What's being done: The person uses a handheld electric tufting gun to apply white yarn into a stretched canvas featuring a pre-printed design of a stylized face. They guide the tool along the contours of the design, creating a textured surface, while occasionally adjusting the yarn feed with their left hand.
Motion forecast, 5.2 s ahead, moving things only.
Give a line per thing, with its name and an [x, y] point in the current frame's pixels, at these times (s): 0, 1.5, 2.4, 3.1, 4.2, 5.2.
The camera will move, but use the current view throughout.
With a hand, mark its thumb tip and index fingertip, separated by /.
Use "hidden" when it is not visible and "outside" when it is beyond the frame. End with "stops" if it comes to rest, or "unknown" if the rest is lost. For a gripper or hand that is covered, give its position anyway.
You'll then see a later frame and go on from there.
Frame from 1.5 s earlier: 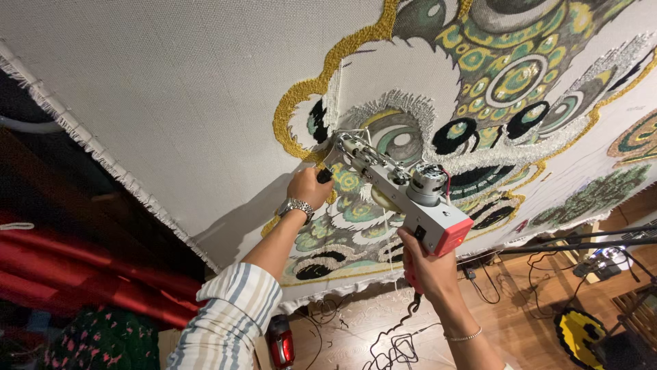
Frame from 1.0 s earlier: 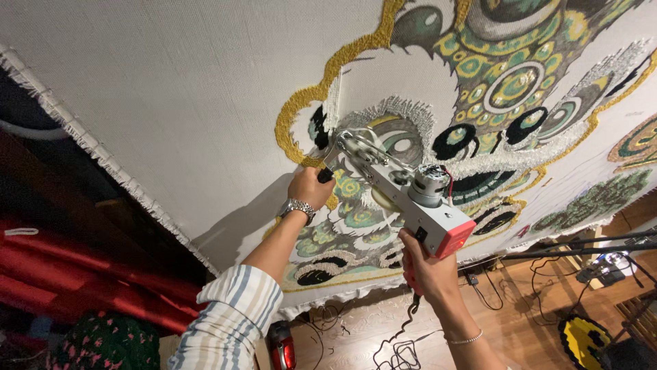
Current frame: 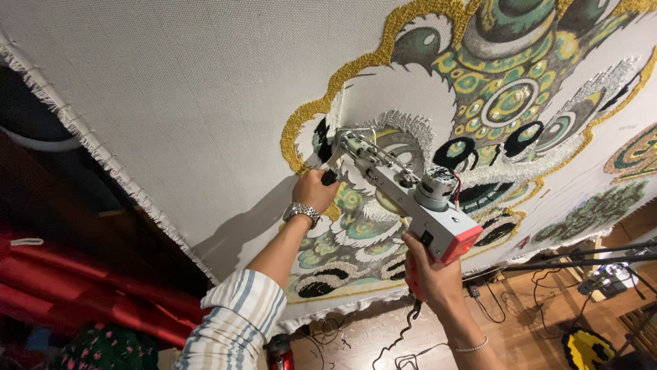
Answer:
grey and red tufting gun: [421, 207] [488, 218] [453, 232] [446, 227] [431, 217] [412, 217]
white yarn strand: hidden [410, 261] [384, 275] [378, 268] [370, 257] [393, 250]
left hand: [338, 182]/[332, 183] [413, 200]/[409, 199] [388, 228]/[387, 231] [383, 229]/[379, 231] [373, 219]/[368, 224] [343, 196]/[336, 199]
right hand: [408, 238]/[411, 249] [503, 260]/[476, 246] [470, 267]/[447, 263] [462, 260]/[440, 259] [435, 246]/[425, 246] [400, 246]/[402, 255]

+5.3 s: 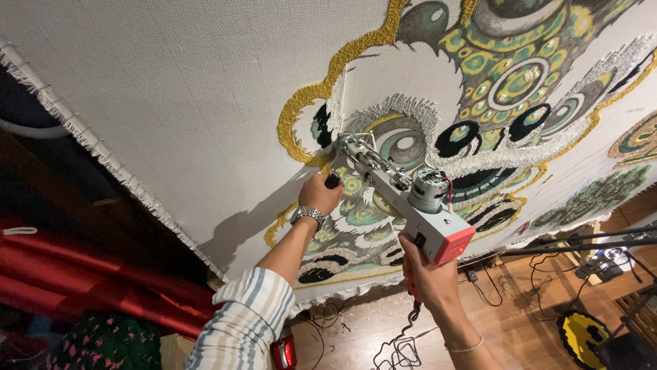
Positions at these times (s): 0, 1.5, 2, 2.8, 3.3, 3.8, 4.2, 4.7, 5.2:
grey and red tufting gun: [416, 208] [421, 198] [424, 196] [461, 194] [524, 206] [554, 223] [514, 199] [434, 218] [383, 230]
white yarn strand: [395, 245] hidden hidden [413, 235] [437, 256] [436, 294] [490, 287] [588, 241] [525, 174]
left hand: [343, 185]/[335, 189] [346, 173]/[337, 178] [345, 167]/[337, 175] [396, 178]/[385, 182] [431, 195]/[431, 193] [448, 217]/[450, 223] [412, 199]/[416, 206] [373, 219]/[374, 225] [329, 235]/[331, 239]
right hand: [402, 240]/[405, 250] [407, 233]/[406, 236] [410, 229]/[409, 239] [468, 235]/[463, 242] [553, 248]/[513, 241] [449, 280]/[442, 260] outside outside [598, 61]/[587, 63]

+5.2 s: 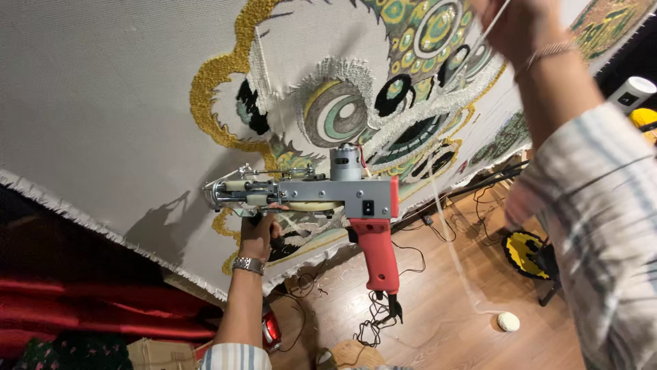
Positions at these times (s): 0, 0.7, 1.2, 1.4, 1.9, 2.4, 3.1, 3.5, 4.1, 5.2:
grey and red tufting gun: [326, 194] [360, 179] [408, 174] [418, 176] [412, 184] [399, 196] [385, 202] [381, 202] [358, 186] [328, 190]
white yarn strand: [436, 108] [319, 245] [322, 244] [323, 244] [326, 242] [310, 239] [305, 242] [302, 241] [270, 217] [270, 217]
left hand: [273, 211]/[276, 214] [296, 198]/[297, 201] [332, 189]/[334, 190] [340, 190]/[333, 198] [337, 196]/[330, 189] [334, 191]/[326, 189] [321, 196]/[316, 206] [320, 193]/[314, 205] [299, 181]/[287, 192] [271, 180]/[262, 183]
right hand: outside [417, 208]/[386, 206] [452, 187]/[425, 199] [460, 191]/[432, 200] [436, 209]/[421, 217] [414, 226]/[408, 225] [397, 229]/[395, 226] [395, 228]/[393, 225] [357, 220]/[367, 217] [343, 232]/[350, 220]

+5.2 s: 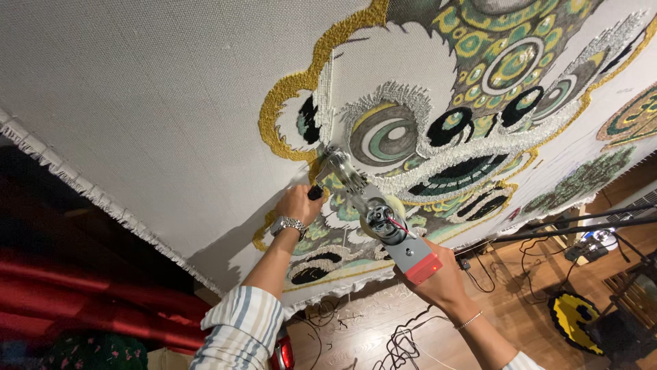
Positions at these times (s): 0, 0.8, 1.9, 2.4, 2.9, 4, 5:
grey and red tufting gun: [382, 219] [384, 214] [386, 216] [388, 216] [391, 216] [403, 216] [408, 218]
left hand: [323, 198]/[314, 199] [322, 194]/[312, 194] [318, 196]/[313, 202] [319, 195]/[310, 201] [321, 193]/[312, 197] [326, 187]/[318, 189] [332, 186]/[324, 192]
right hand: [395, 268]/[405, 256] [396, 262]/[406, 254] [391, 265]/[397, 259] [390, 261]/[392, 255] stops

